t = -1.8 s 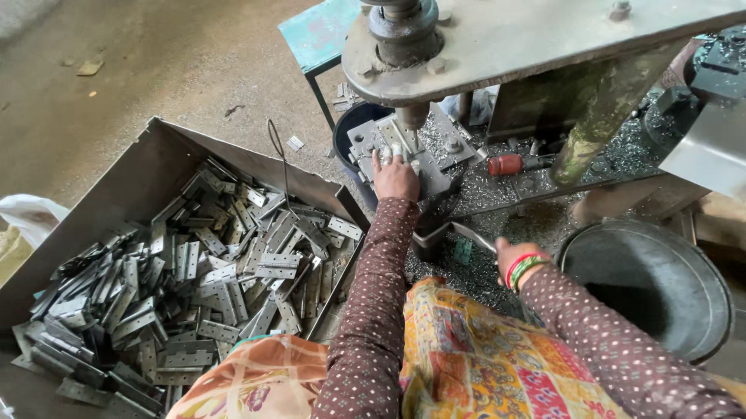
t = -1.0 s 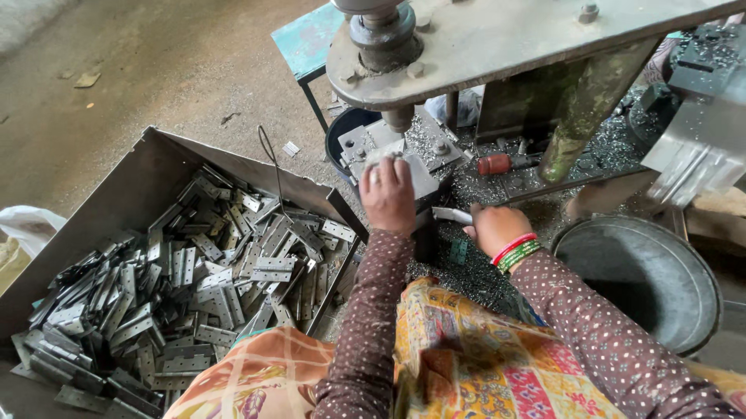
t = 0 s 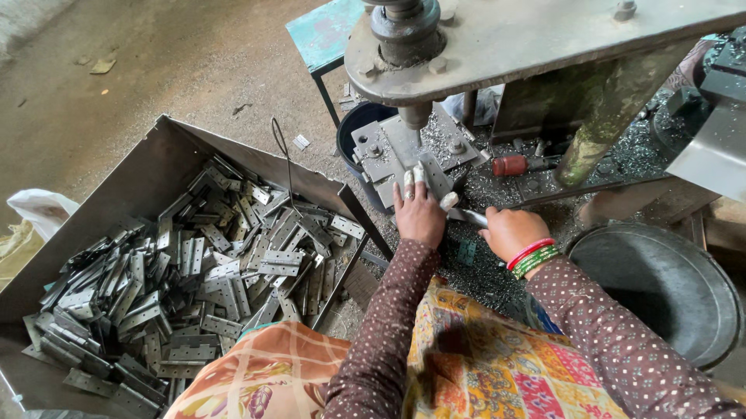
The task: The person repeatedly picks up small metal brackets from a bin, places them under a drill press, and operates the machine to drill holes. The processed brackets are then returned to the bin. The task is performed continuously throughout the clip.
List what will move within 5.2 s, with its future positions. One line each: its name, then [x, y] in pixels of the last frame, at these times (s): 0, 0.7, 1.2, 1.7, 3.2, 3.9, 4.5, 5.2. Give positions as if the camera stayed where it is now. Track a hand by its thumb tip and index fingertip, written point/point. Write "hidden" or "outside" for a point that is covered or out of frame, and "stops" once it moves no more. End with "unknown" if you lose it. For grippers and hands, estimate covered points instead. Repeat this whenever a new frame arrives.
metal drill press lever: [469, 216] [478, 248] [473, 232] [471, 225] [467, 217] [459, 217] [465, 217] [473, 245]
steel hinge bracket: [427, 175] [417, 166] [413, 154] [402, 142] [390, 132] stops
steel hinge bracket: hidden hidden hidden hidden [270, 256] [303, 183] [424, 176] [415, 164]
left hand: [431, 198]/[423, 179] [427, 184]/[421, 185] [426, 180]/[420, 184] [418, 178]/[415, 182] [315, 256]/[273, 244] [302, 193]/[300, 188] [432, 198]/[425, 184] [422, 186]/[418, 177]
right hand: [482, 233]/[496, 224] [508, 258]/[513, 274] [496, 273]/[509, 250] [494, 265]/[505, 240] [478, 236]/[494, 222] [476, 235]/[490, 224] [480, 237]/[493, 226] [500, 283]/[504, 263]

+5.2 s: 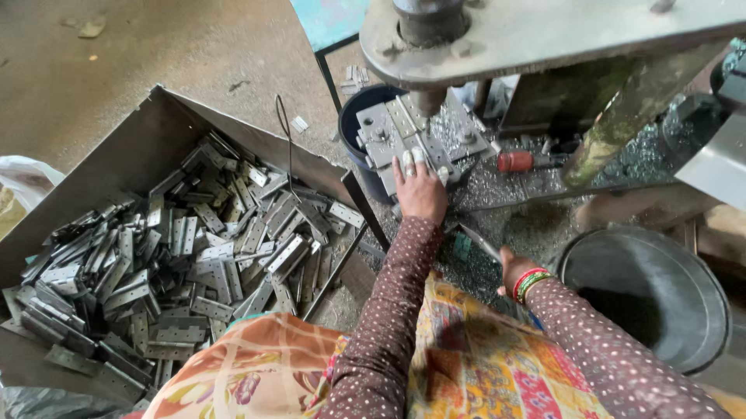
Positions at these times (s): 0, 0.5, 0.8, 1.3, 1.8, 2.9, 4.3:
metal drill press lever: [478, 240] [475, 236] [482, 233] [474, 221] [473, 228] [473, 213] [474, 212]
steel hinge bracket: [424, 154] [419, 142] [420, 147] [415, 140] [412, 135] [444, 173] [428, 154]
left hand: [431, 177]/[426, 168] [440, 179]/[433, 170] [460, 201]/[452, 180] [427, 171]/[424, 179] [423, 166]/[421, 166] [449, 190]/[444, 182] [432, 185]/[428, 182]
right hand: [503, 280]/[508, 259] [495, 289]/[502, 262] [496, 273]/[508, 246] [494, 260]/[508, 236] [499, 275]/[509, 245] [489, 231]/[504, 221] [488, 233]/[503, 222]

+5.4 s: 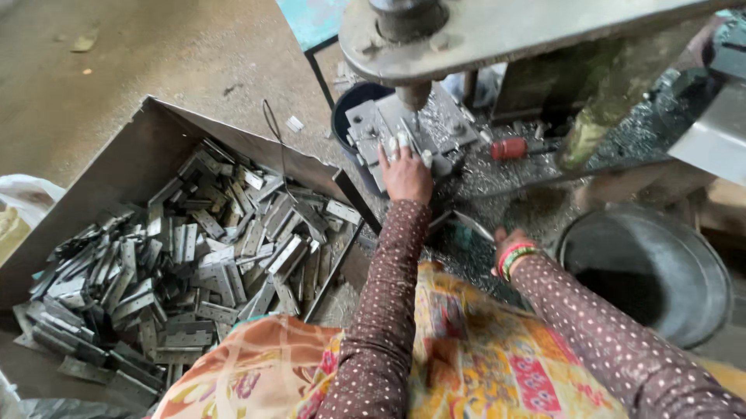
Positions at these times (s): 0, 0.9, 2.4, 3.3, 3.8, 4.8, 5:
metal drill press lever: [471, 225] [471, 220] [469, 222] [473, 234] [472, 216] [477, 225] [482, 208]
steel hinge bracket: [407, 137] [415, 151] [406, 139] [401, 129] [401, 122] stops
left hand: [419, 168]/[416, 179] [422, 176]/[419, 179] [415, 166]/[413, 171] [423, 166]/[412, 168] [410, 158]/[414, 160] [416, 155]/[418, 148] [368, 166]/[367, 151]
right hand: [496, 250]/[514, 244] [489, 263]/[504, 234] [490, 269]/[504, 241] [495, 286]/[507, 252] [490, 268]/[506, 236] [498, 273]/[504, 235] [490, 227]/[506, 212]

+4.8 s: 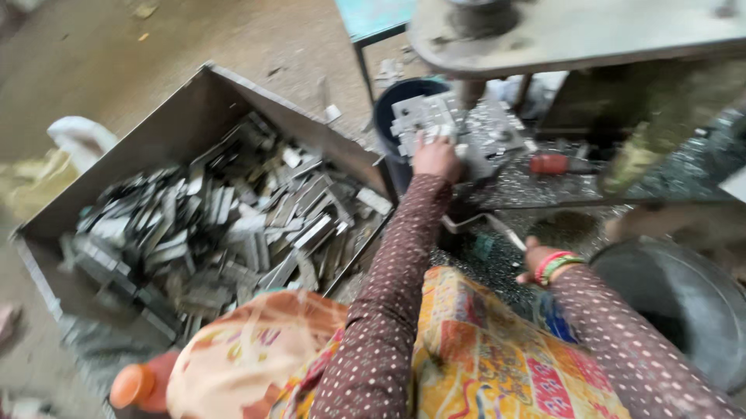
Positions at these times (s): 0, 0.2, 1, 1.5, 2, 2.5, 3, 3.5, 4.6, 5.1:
metal drill press lever: [504, 229] [513, 211] [504, 206] [504, 209] [500, 208] [505, 212] [506, 227] [502, 222] [499, 232] [498, 240]
steel hinge bracket: hidden hidden hidden [328, 225] [350, 158] [466, 161] [461, 146] [457, 146] [450, 132] [443, 120]
left hand: [454, 150]/[455, 144] [405, 156]/[405, 140] [325, 235]/[308, 225] [338, 238]/[329, 225] [353, 167]/[349, 161] [479, 189]/[475, 169] [466, 178]/[463, 175] [467, 173]/[462, 167] [455, 164]/[451, 169] [450, 151]/[447, 160]
right hand: [519, 279]/[530, 242] [519, 232]/[538, 219] [518, 227]/[536, 217] [518, 228]/[536, 218] [515, 229]/[532, 221] [519, 230]/[532, 220] [527, 258]/[538, 249] [523, 261]/[538, 244] [515, 279]/[530, 249] [513, 288]/[526, 260]

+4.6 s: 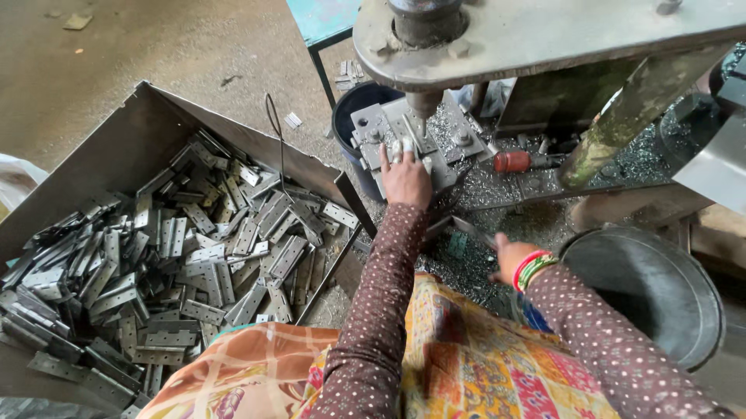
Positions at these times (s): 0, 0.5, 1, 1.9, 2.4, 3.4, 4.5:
metal drill press lever: [471, 230] [470, 239] [476, 210] [472, 214] [472, 213] [473, 238] [475, 222]
steel hinge bracket: [410, 134] [402, 121] [440, 171] [410, 161] [427, 165] [424, 156] [414, 125]
left hand: [419, 166]/[416, 172] [413, 153]/[411, 162] [445, 199]/[438, 179] [409, 179]/[404, 155] [437, 190]/[429, 175] [428, 178]/[426, 169] [430, 158]/[422, 165]
right hand: [491, 277]/[503, 245] [489, 287]/[500, 257] [482, 220]/[502, 203] [481, 219]/[502, 207] [479, 225]/[500, 218] [501, 271]/[502, 256] [504, 251]/[508, 236]

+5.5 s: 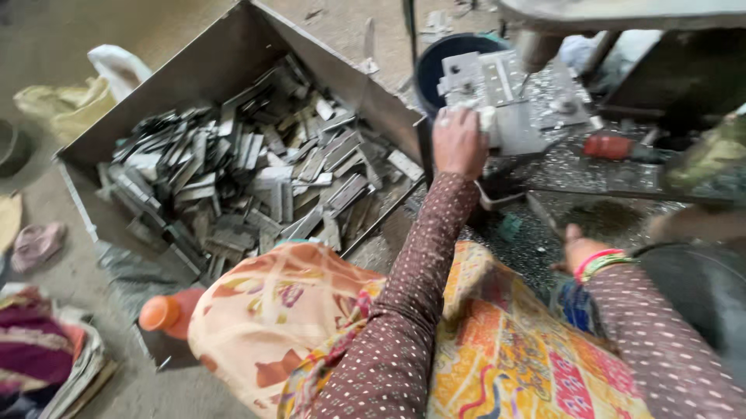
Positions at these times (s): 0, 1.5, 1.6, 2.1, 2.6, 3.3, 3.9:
metal drill press lever: [544, 215] [548, 196] stops
steel hinge bracket: hidden [321, 153] [339, 127] [494, 131] [491, 132] [504, 136] [491, 150]
left hand: [483, 126]/[473, 115] [325, 148]/[324, 144] [343, 135]/[336, 126] [474, 156]/[475, 135] [464, 156]/[466, 118] [471, 169]/[487, 143] [516, 181]/[494, 164]
right hand: [550, 263]/[572, 230] [559, 224]/[580, 214] [560, 224]/[580, 213] [565, 220]/[583, 211] stops

